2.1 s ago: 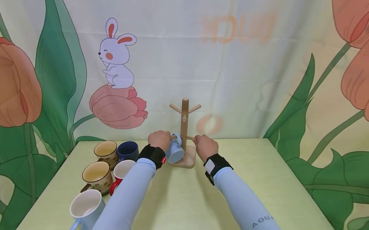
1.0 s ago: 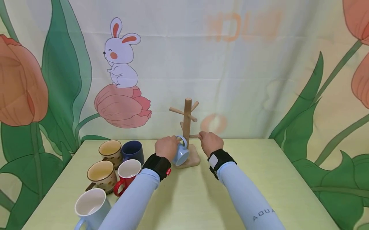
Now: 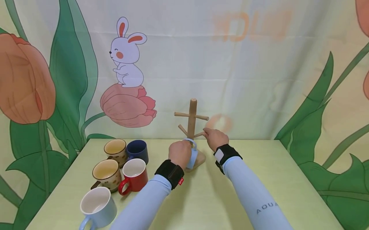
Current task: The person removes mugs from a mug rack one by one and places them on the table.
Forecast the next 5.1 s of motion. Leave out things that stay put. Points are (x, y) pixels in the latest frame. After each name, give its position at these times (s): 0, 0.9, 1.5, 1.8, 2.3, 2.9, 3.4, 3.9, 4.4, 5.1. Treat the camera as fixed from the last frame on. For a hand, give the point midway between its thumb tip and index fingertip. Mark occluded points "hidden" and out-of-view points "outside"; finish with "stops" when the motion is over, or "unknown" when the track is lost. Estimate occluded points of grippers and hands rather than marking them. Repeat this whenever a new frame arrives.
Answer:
light blue mug: (191, 156) (188, 157) (181, 155) (181, 156) (183, 156) (187, 157) (190, 156) (192, 156) (194, 155) (196, 153)
left hand: (183, 144) (181, 144) (168, 137) (169, 137) (171, 134) (174, 131) (173, 132) (173, 134) stops
right hand: (197, 131) (193, 134) (183, 145) (184, 145) (186, 145) (190, 144) (192, 144) (194, 143) (195, 140) (195, 137)

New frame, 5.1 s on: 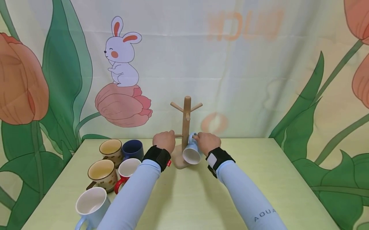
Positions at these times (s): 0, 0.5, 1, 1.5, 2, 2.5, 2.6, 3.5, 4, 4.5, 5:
light blue mug: (192, 152) (193, 152) (193, 152) (193, 152) (191, 153) (188, 153) (187, 153) (201, 155) (198, 167) (194, 183) (195, 187)
left hand: (169, 136) (167, 137) (168, 146) (172, 157) (170, 159) (169, 160) (169, 160) (170, 160) (174, 156) (182, 165) (182, 172)
right hand: (191, 136) (195, 136) (200, 144) (192, 149) (189, 149) (187, 150) (186, 150) (195, 151) (193, 158) (190, 168) (191, 171)

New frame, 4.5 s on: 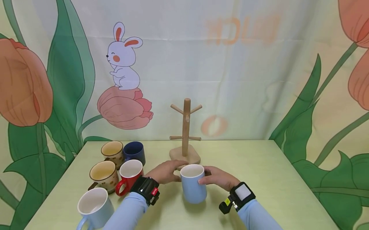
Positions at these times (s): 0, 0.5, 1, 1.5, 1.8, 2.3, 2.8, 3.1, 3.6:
light blue mug: (194, 183) (195, 188) (197, 182) (190, 172) (182, 168) (167, 172) (150, 183) (142, 190) hidden
left hand: (182, 166) (182, 173) (181, 175) (178, 171) (172, 170) (159, 176) (144, 187) (137, 193) unknown
right hand: (190, 169) (191, 172) (194, 165) (202, 158) (206, 164) (208, 167) (209, 173) (208, 173) unknown

